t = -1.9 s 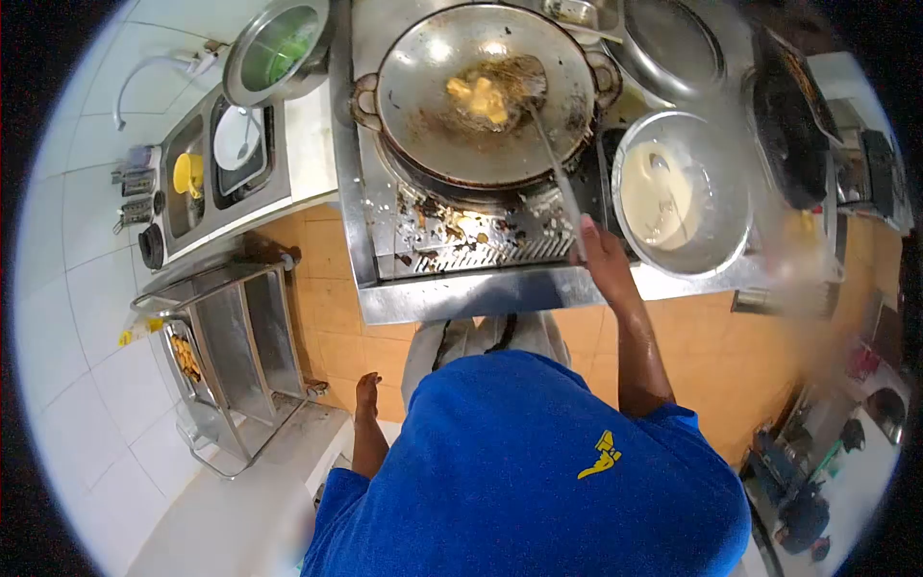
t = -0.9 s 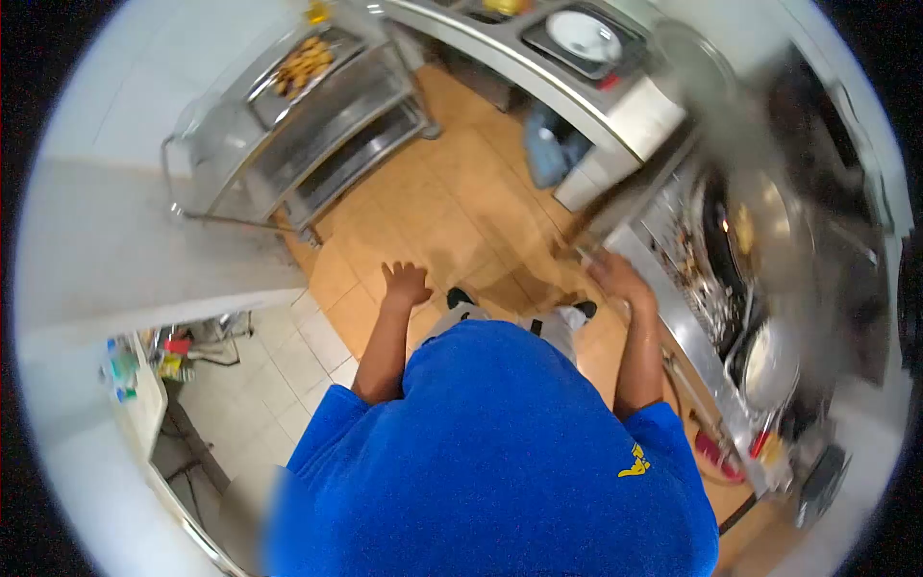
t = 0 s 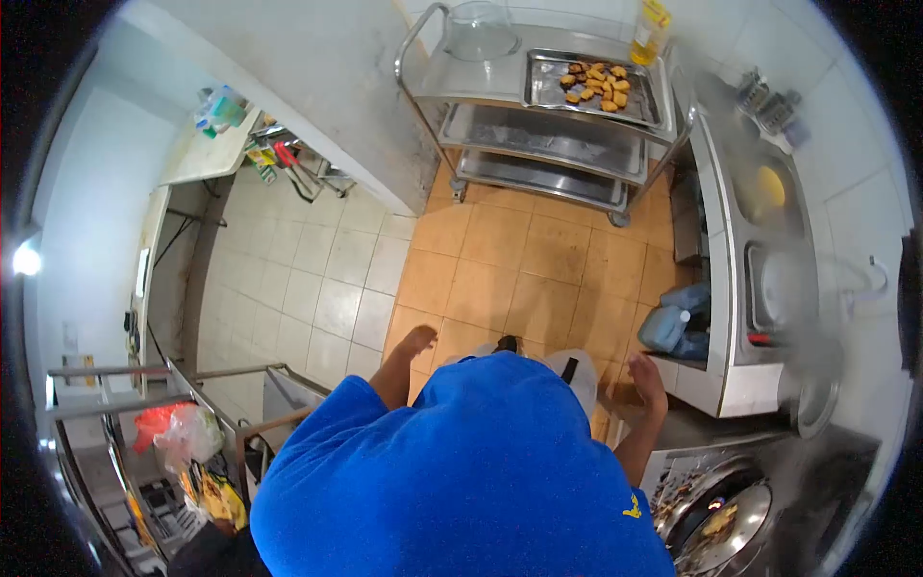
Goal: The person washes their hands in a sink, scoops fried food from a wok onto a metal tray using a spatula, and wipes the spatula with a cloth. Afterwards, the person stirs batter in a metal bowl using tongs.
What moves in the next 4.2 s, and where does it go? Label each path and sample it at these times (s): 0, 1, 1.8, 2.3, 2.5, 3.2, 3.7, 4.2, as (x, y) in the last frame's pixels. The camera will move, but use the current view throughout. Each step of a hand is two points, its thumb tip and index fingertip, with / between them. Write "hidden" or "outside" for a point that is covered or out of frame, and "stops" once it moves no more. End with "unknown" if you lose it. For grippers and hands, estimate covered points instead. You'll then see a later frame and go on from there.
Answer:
left hand: (434, 337)/(436, 333) (488, 314)/(482, 321) (488, 388)/(484, 385) (497, 487)/(493, 479) (512, 489)/(508, 481) (564, 482)/(554, 472) (556, 504)/(545, 494) (545, 576)/(539, 563)
right hand: (635, 360)/(630, 359) (653, 423)/(651, 412) outside outside/(470, 576) outside outside outside outside

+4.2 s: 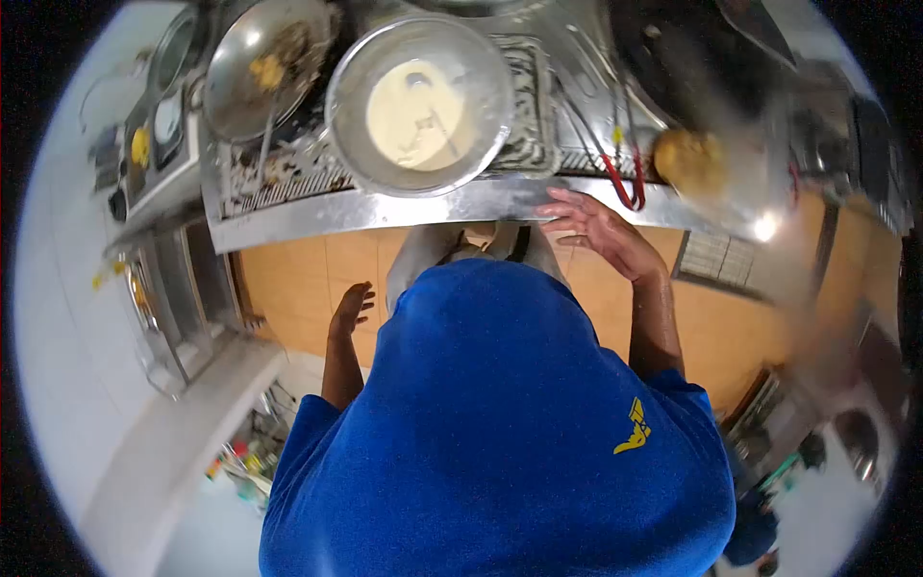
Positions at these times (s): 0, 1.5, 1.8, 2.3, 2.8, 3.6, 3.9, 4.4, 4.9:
long-handled metal spatula: (273, 113) (273, 113) (273, 113) (273, 113) (273, 113) (273, 113) (273, 113) (272, 107) (325, 73)
red-handled metal tongs: (609, 146) (584, 210) (573, 217) (576, 171) (583, 167) (562, 177) stops
metal tray of fried chunks: (141, 296) (141, 296) (141, 296) (141, 296) (141, 296) (141, 296) (140, 294) (148, 296) (161, 299)
left hand: (367, 286)/(371, 287) (298, 277)/(302, 275) (222, 237)/(222, 233) (241, 194)/(247, 185) (263, 298)/(259, 298) (157, 298)/(162, 293) (150, 288)/(151, 289) (151, 300)/(152, 294) (171, 313)/(171, 305)
right hand: (603, 203)/(554, 190) (591, 256)/(617, 259) (573, 259)/(606, 268) (564, 208)/(607, 200) (565, 204)/(597, 188) (297, 282)/(304, 286) (263, 301)/(270, 305) (207, 182)/(212, 179) (266, 147)/(286, 134)

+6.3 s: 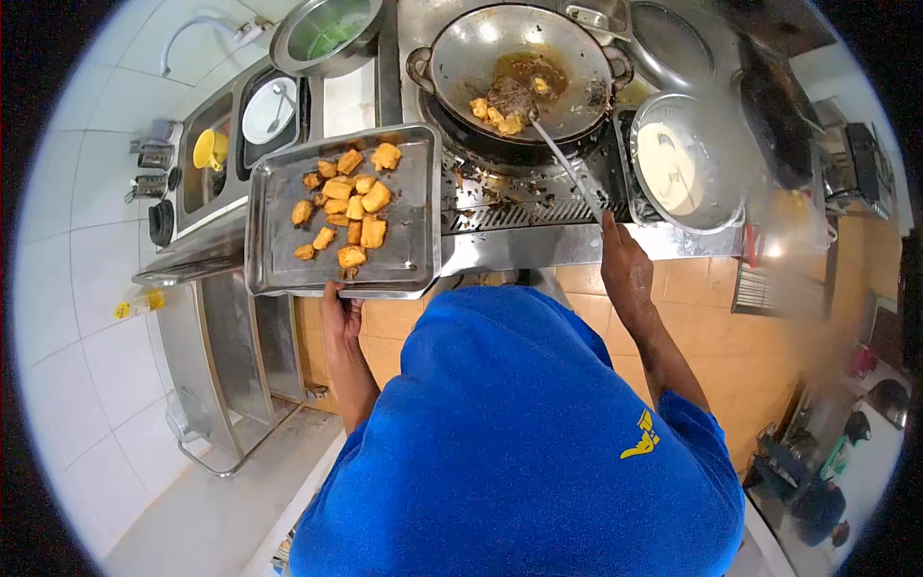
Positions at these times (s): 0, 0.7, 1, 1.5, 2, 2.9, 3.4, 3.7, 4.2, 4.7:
long-handled metal spatula: (552, 146) (535, 145) (531, 144) (529, 174) (600, 78) (555, 148) (550, 156) (551, 157) (550, 153) (557, 128)
metal tray of fried chunks: (346, 212) (365, 213) (371, 211) (375, 210) (374, 214) (373, 206) (374, 205) (375, 205) (376, 205) (376, 218)
larger bunch of golden fritters: (496, 117) (482, 113) (483, 117) (448, 164) (451, 191) stops
smaller bunch of golden fritters: (541, 87) (541, 87) (541, 87) (541, 87) (541, 87) (492, 121) (495, 124) (496, 125) (489, 125) (420, 194)
left hand: (339, 281)/(342, 274) (347, 269)/(353, 258) (351, 266)/(358, 256) (356, 266)/(364, 256) (353, 273)/(361, 263) (349, 266)/(357, 256) (345, 263)/(357, 253) (345, 261)/(355, 250) (347, 261)/(359, 253) (358, 282)/(365, 271)
right hand: (612, 239)/(612, 213) (576, 256)/(576, 224) (573, 260)/(574, 226) (595, 279)/(595, 253) (657, 156)/(649, 132) (605, 253)/(600, 220) (599, 266)/(596, 232) (599, 271)/(594, 237) (598, 267)/(595, 235) (620, 202)/(616, 178)

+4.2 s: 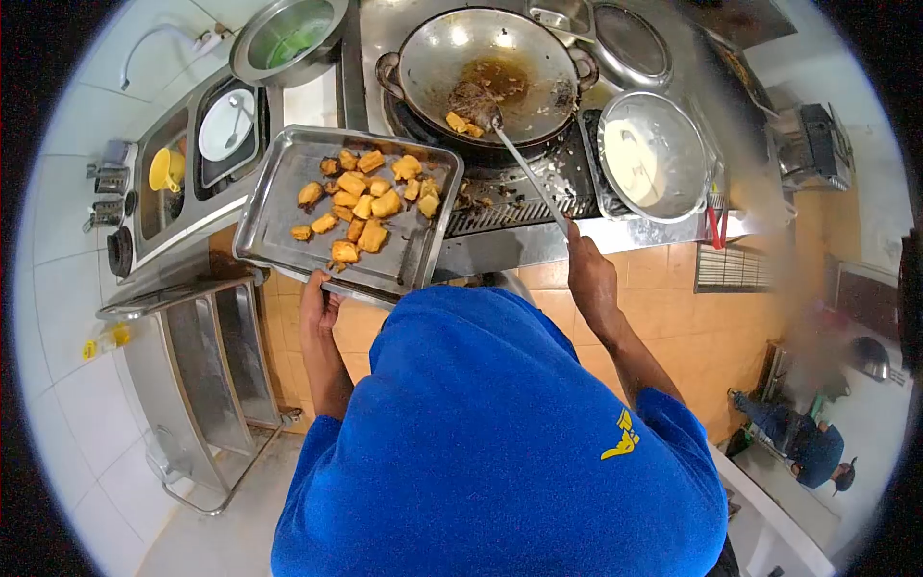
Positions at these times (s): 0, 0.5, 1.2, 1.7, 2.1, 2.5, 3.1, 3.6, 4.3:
long-handled metal spatula: (513, 151) (518, 128) (676, 184) (725, 243) (725, 243) (725, 243) hidden hidden hidden
metal tray of fried chunks: (350, 212) (351, 227) (330, 249) (296, 254) (276, 244) stops
larger bunch of golden fritters: (424, 195) (421, 195) (368, 196) (305, 194) (276, 175) (272, 187) stops
smaller bunch of golden fritters: (463, 125) (388, 197) (337, 220) hidden hidden hidden hidden hidden hidden
left hand: (325, 272)/(335, 264) (337, 293)/(342, 282) (347, 296)/(347, 291) (308, 277)/(309, 268) (289, 265)/(292, 256) (364, 278)/(372, 267) (476, 330)/(475, 325) (529, 376)/(527, 370) (357, 302)/(357, 300)
right hand: (578, 255)/(573, 225) (593, 192)/(588, 170) (684, 180)/(695, 169) (651, 244)/(649, 230) (643, 266)/(641, 251) (638, 229)/(632, 219) (591, 158)/(579, 152) (544, 175)/(532, 171) (489, 92)/(441, 109)

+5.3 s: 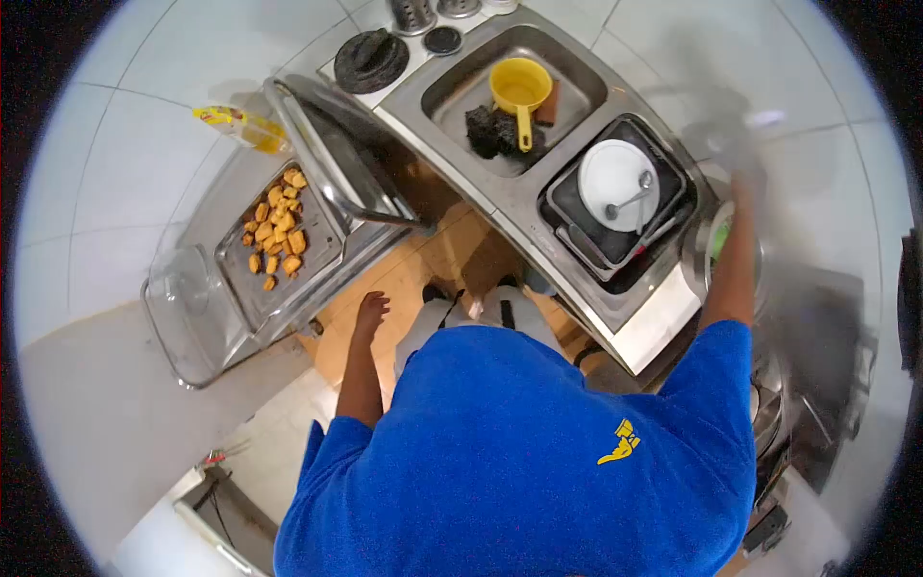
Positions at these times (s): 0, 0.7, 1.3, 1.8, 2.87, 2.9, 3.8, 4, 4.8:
faucet handle: (736, 162) hidden hidden hidden hidden hidden (750, 150) (750, 149) hidden
left hand: (382, 305)/(384, 296) (348, 309)/(353, 302) (341, 305)/(347, 298) (352, 296)/(358, 295) (377, 316)/(379, 312) (376, 317)/(378, 313) (397, 352)/(398, 349) (388, 367)/(389, 362) (356, 396)/(359, 391)
right hand: (734, 163)/(743, 159) (719, 179)/(726, 184) (674, 155)/(669, 145) (669, 152)/(668, 152) (676, 144)/(686, 142) (689, 146)/(701, 143) (741, 162)/(749, 151) (693, 167)/(698, 165) (496, 451)/(499, 437)

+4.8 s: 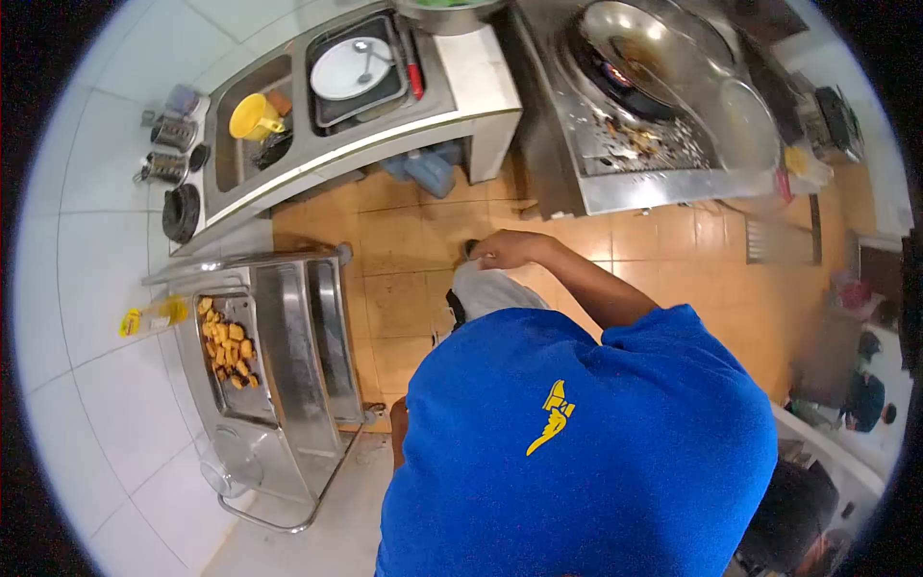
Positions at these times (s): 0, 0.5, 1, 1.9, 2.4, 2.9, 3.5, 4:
dark oven mitt: hidden hidden hidden (861, 127) (861, 127) (856, 124) (885, 176) (834, 235)
left hand: (399, 400)/(401, 396) (458, 344)/(457, 340) (602, 339)/(597, 341) (743, 153)/(737, 154) (788, 179)/(782, 180) (803, 212)/(796, 214) (800, 286)/(793, 289) (732, 261)/(728, 261)
right hand: (482, 271)/(473, 261) (679, 270)/(664, 260) (729, 267)/(722, 264) (851, 182)/(847, 181) (860, 124)/(860, 127) (852, 116)/(852, 117) unknown

